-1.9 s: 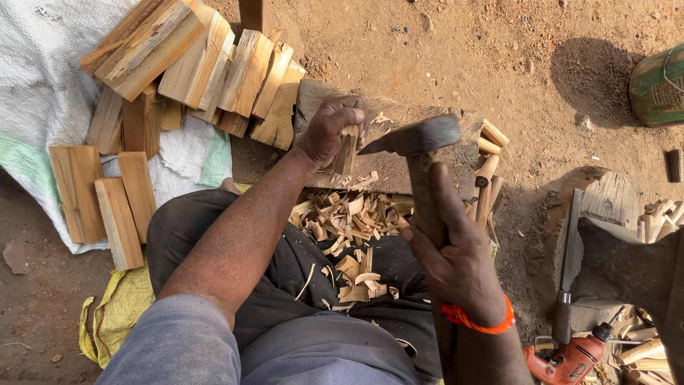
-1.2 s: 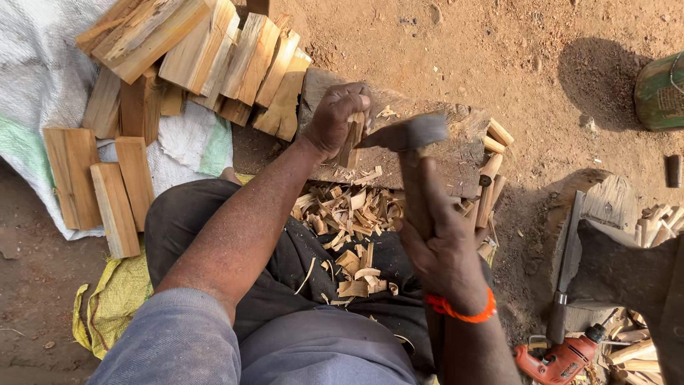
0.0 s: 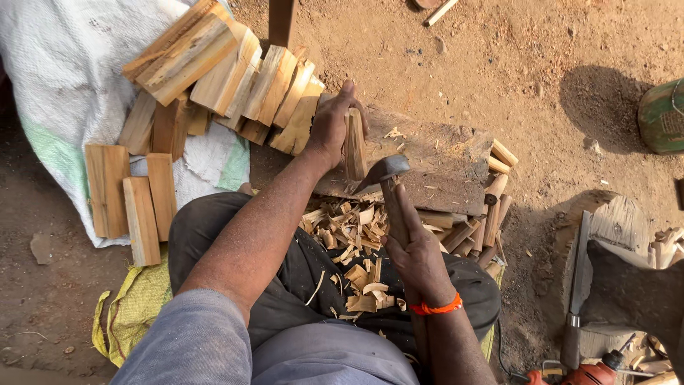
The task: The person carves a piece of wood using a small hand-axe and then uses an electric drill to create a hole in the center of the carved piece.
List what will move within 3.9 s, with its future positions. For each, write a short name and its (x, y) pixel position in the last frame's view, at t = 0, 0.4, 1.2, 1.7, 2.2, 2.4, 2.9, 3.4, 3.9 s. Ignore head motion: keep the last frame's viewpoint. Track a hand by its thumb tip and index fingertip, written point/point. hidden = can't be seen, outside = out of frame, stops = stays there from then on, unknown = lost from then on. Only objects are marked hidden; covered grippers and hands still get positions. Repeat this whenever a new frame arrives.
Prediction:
small hand-axe with wooden handle: (393, 212) (440, 196) (394, 195) (388, 200) (397, 210) (396, 203) (397, 196) (452, 188) (442, 184)
left hand: (348, 89)/(359, 115) (370, 118)/(367, 131) (369, 116)/(368, 131) (363, 112)/(360, 126) (345, 93)/(354, 118) (353, 82)/(360, 111) (362, 89)/(364, 112) (367, 107)/(363, 117) (365, 112)/(359, 120)
right hand: (384, 240)/(402, 186) (421, 239)/(449, 173) (386, 221)/(398, 159) (384, 232)/(393, 173) (388, 239)/(407, 187) (388, 236)/(407, 182) (390, 234)/(412, 179) (427, 233)/(476, 167) (420, 224)/(461, 160)

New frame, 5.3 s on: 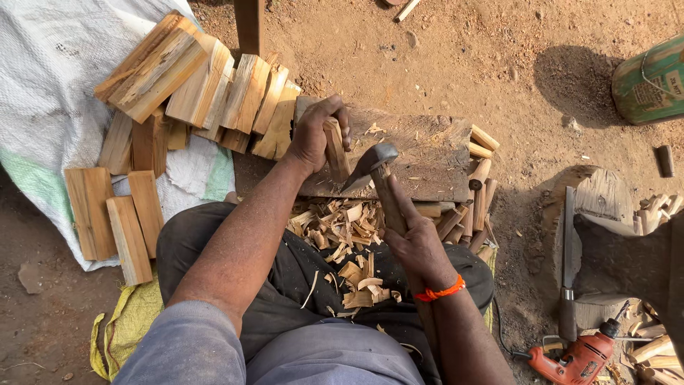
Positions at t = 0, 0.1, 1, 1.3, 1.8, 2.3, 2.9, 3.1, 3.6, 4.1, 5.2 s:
small hand-axe with wooden handle: (387, 199) (401, 192) (410, 190) (382, 189) (379, 190) (381, 188) (395, 194) (401, 193) (406, 186) (433, 176) (440, 183)
small carved wood piece: (336, 150) (339, 155) (342, 151) (345, 149) (342, 146) (342, 145) (342, 144) (337, 142) (344, 149) (348, 150) (351, 156)
left hand: (336, 101)/(341, 124) (346, 115)/(343, 127) (347, 113)/(343, 127) (355, 118)/(351, 131) (352, 114)/(347, 128) (353, 115)/(348, 128) (340, 96)/(337, 113) (324, 78)/(341, 105) (352, 108)/(348, 123) (360, 114)/(355, 125) (368, 120)/(359, 131)
right hand: (383, 233)/(393, 176) (396, 231)/(411, 168) (405, 234)/(421, 171) (382, 231)/(392, 170) (387, 228)/(393, 165) (380, 222)/(390, 161) (393, 226)/(398, 174) (398, 228)/(412, 173) (405, 232)/(418, 169) (424, 226)/(452, 154) (432, 225)/(458, 157)

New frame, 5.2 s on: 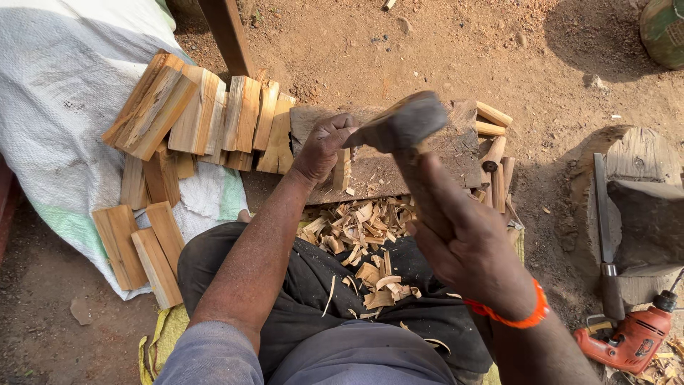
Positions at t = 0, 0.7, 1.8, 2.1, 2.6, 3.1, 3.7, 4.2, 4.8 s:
small hand-axe with wooden handle: (417, 184) (392, 176) (425, 190) (366, 204) (372, 186) (388, 196) (397, 189) (402, 188) (395, 204)
small carved wood piece: (342, 167) (338, 163) (332, 163) (330, 162) (328, 157) (336, 161) (335, 159) (327, 164) (316, 158)
left hand: (353, 130)/(347, 142) (351, 128)/(343, 139) (343, 124)/(338, 137) (338, 121)/(335, 133) (332, 119)/(329, 130) (337, 123)/(333, 129) (335, 123)/(331, 129) (338, 125)/(333, 137) (305, 100)/(316, 128)
right hand: (417, 225)/(429, 156) (398, 220)/(400, 153) (411, 228)/(435, 161) (367, 237)/(362, 177) (378, 229)/(380, 167) (385, 234)/(391, 172) (395, 232)/(406, 170) (400, 229)/(413, 166) (394, 236)/(402, 179)

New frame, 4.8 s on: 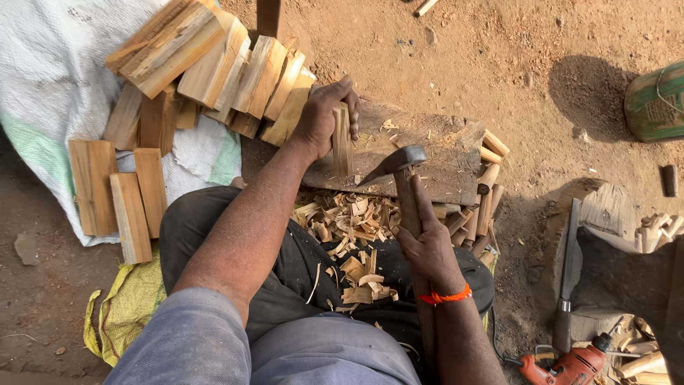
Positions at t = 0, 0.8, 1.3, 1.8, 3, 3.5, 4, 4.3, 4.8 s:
small hand-axe with wooden handle: (407, 203) (413, 180) (402, 172) (388, 181) (469, 177) (450, 179) (460, 177) (403, 179) (400, 189)
small carved wood piece: (342, 140) (347, 157) (343, 161) (348, 150) (353, 150) (354, 148) (355, 143) stops
left hand: (346, 78)/(349, 110) (374, 117)/(363, 125) (374, 120)/(367, 131) (372, 112)/(365, 120) (378, 115)/(369, 123) (378, 111)/(369, 119) (380, 104)/(370, 112) (379, 102)/(368, 113) (375, 98)/(369, 110)
right hand: (400, 234)/(419, 180) (402, 220)/(427, 154) (398, 212)/(409, 144) (381, 218)/(393, 155) (437, 218)/(482, 147) (416, 219)/(444, 152) (435, 220)/(472, 153) (390, 213)/(409, 150) (385, 227)/(397, 165)

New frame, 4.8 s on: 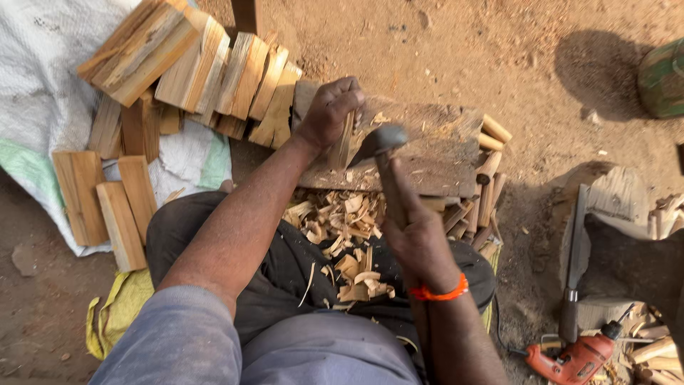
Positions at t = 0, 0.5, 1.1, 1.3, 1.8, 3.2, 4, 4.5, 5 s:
small hand-axe with wooden handle: (390, 186) (383, 199) (405, 177) (414, 172) (419, 176) (379, 199) (400, 183) (406, 180) (406, 198)
small carved wood piece: (342, 140) (337, 137) (336, 156) (338, 153) (338, 150) (331, 139) (333, 141) (333, 144) (325, 141)
left hand: (360, 94)/(356, 107) (351, 81)/(350, 106) (357, 118)/(350, 127) (356, 116)/(349, 126) (356, 113)/(351, 122) (337, 82)/(338, 106) (349, 96)/(342, 106) (346, 99)/(339, 111) (341, 83)/(338, 115)
right hand: (377, 226)/(386, 162) (375, 232)/(389, 173) (399, 215)/(429, 144) (400, 217)/(416, 146) (395, 215)/(416, 143) (375, 224)/(385, 172) (387, 219)/(411, 154) (402, 221)/(419, 155) (402, 228)/(417, 171)

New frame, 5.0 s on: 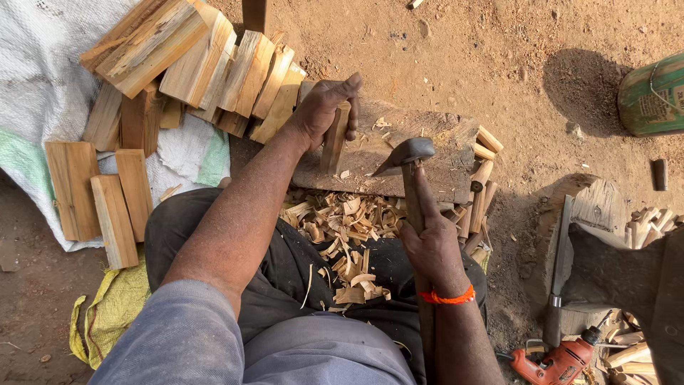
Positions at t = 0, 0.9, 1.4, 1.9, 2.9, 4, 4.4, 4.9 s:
small hand-axe with wooden handle: (413, 199) (408, 194) (425, 209) (513, 238) (422, 184) (421, 183) (421, 183) (422, 189)
small carved wood piece: (335, 138) (332, 136) (341, 133) (356, 114) (374, 141) (403, 201) (365, 148) (344, 119)
left hand: (355, 81)/(349, 113) (355, 95)/(345, 107) (344, 92)/(351, 85) (363, 80)/(349, 60) (381, 149)/(377, 125) (421, 214)/(405, 179) (365, 142)/(376, 118) (347, 64)/(352, 89)
right hand: (406, 229)/(423, 173) (399, 231)/(420, 168) (419, 223)/(440, 184) outside/(458, 364) (401, 257)/(427, 220) (406, 280)/(433, 237) (400, 254)/(425, 211) (413, 224)/(439, 173)

